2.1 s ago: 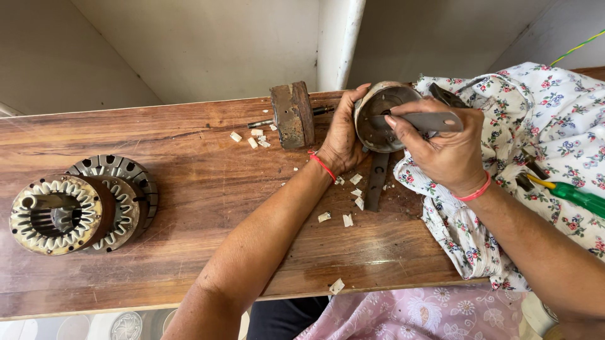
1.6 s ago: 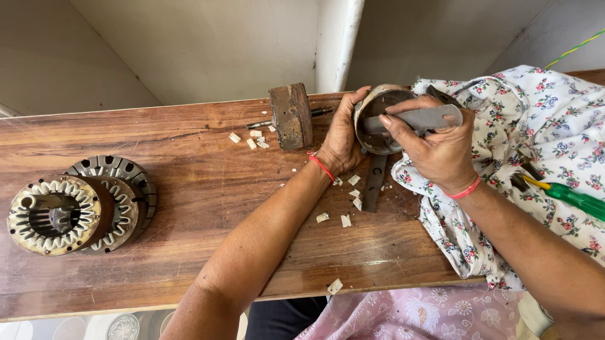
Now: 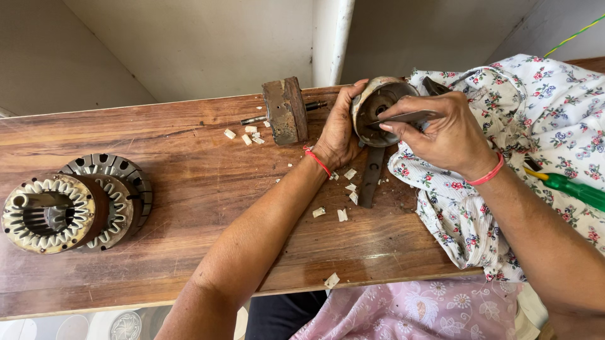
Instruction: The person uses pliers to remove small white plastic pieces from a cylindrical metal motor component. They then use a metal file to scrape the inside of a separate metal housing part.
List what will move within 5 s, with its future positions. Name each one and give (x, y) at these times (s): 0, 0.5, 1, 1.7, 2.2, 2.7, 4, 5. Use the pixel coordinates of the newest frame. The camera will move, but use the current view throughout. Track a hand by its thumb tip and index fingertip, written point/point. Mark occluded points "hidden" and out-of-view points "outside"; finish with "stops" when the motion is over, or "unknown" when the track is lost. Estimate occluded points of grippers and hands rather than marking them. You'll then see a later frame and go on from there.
flat serrated metal file blade: (406, 118) (400, 126) (408, 121) (405, 120) (398, 126) (397, 128) (390, 143) (421, 111)
right hand: (388, 128)/(382, 118) (388, 135)/(382, 126) (390, 131)/(393, 129) (385, 129)/(387, 125) (378, 129)/(384, 131) (376, 126)/(387, 133) (375, 138)/(370, 121) (395, 113)/(396, 111)

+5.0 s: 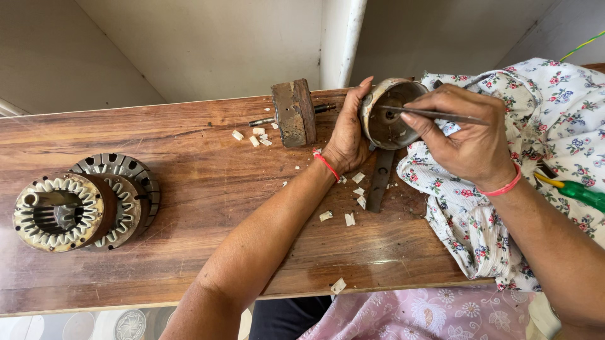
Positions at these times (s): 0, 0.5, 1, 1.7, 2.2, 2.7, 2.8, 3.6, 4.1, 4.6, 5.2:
flat serrated metal file blade: (433, 114) (455, 94) (429, 110) (454, 95) (462, 88) (450, 95) (443, 99) (442, 101) (453, 92) (436, 102) (415, 117)
left hand: (362, 86)/(381, 81) (354, 79)/(367, 68) (369, 86)/(383, 74) (370, 87)/(390, 80) (373, 86)/(393, 80) (372, 85)/(388, 78) (371, 85)/(392, 77) (372, 85)/(390, 77) (372, 87)/(385, 80) (370, 85)/(382, 76) (366, 80)/(381, 73)
right hand: (406, 116)/(407, 114) (433, 91)/(433, 86) (415, 107)/(414, 99) (430, 97)/(429, 92) (437, 89)/(434, 91) (430, 93)/(431, 93) (425, 100)/(426, 97) (425, 101)/(427, 101) (431, 91)/(434, 98) (423, 98)/(424, 96) (411, 118)/(409, 103)

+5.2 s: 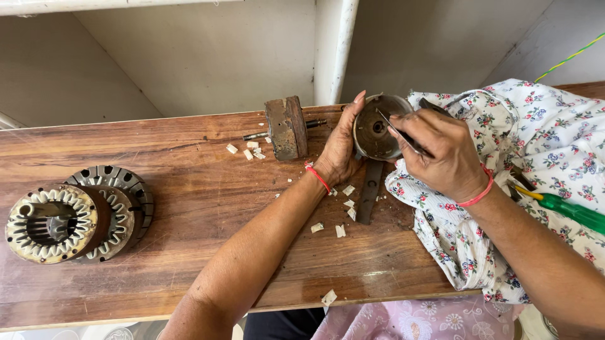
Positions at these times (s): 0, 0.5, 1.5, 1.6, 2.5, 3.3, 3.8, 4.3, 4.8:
flat serrated metal file blade: (402, 135) (409, 135) (397, 168) (390, 178) (403, 145) (395, 158) (390, 169) (410, 137) (401, 147)
left hand: (357, 100)/(371, 93) (359, 99)/(372, 92) (356, 99)/(380, 103) (356, 94)/(390, 108) (357, 98)/(390, 110) (361, 96)/(394, 111) (357, 98)/(389, 109) (358, 110)/(387, 114) (361, 110)/(380, 111)
right hand: (398, 136)/(396, 122) (399, 130)/(392, 117) (384, 180)/(376, 149) (383, 181)/(375, 159) (389, 141)/(388, 129) (382, 159)/(382, 138) (380, 169)/(375, 150) (387, 140)/(387, 133) (385, 147)/(385, 143)

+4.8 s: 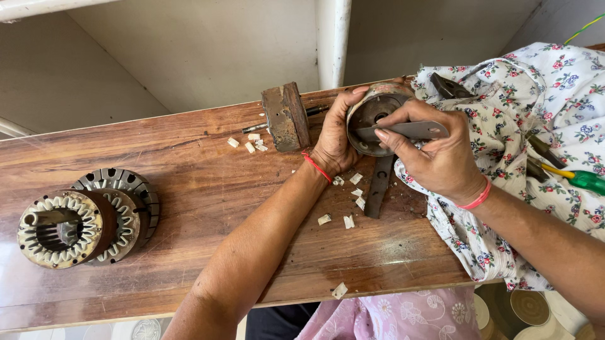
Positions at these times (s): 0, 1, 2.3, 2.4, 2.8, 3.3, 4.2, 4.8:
round metal motor housing: (381, 120) (386, 121) (407, 108) (401, 109) (387, 112) (380, 114) stops
flat serrated metal file blade: (402, 131) (421, 118) (507, 41) (520, 39) (477, 91) (429, 118) (417, 130) (418, 126)
left hand: (358, 93)/(380, 92) (364, 98)/(385, 94) (425, 127)/(417, 79) (420, 114)/(411, 80) (359, 85)/(380, 75) (353, 87)/(378, 80) (346, 83)/(375, 75) (349, 83)/(376, 73)
right hand: (384, 131)/(385, 128) (399, 135)/(397, 127) (483, 42)/(497, 42) (488, 41)/(505, 38) (455, 110)/(451, 94) (413, 123)/(413, 113) (412, 138)/(409, 127) (419, 133)/(416, 125)

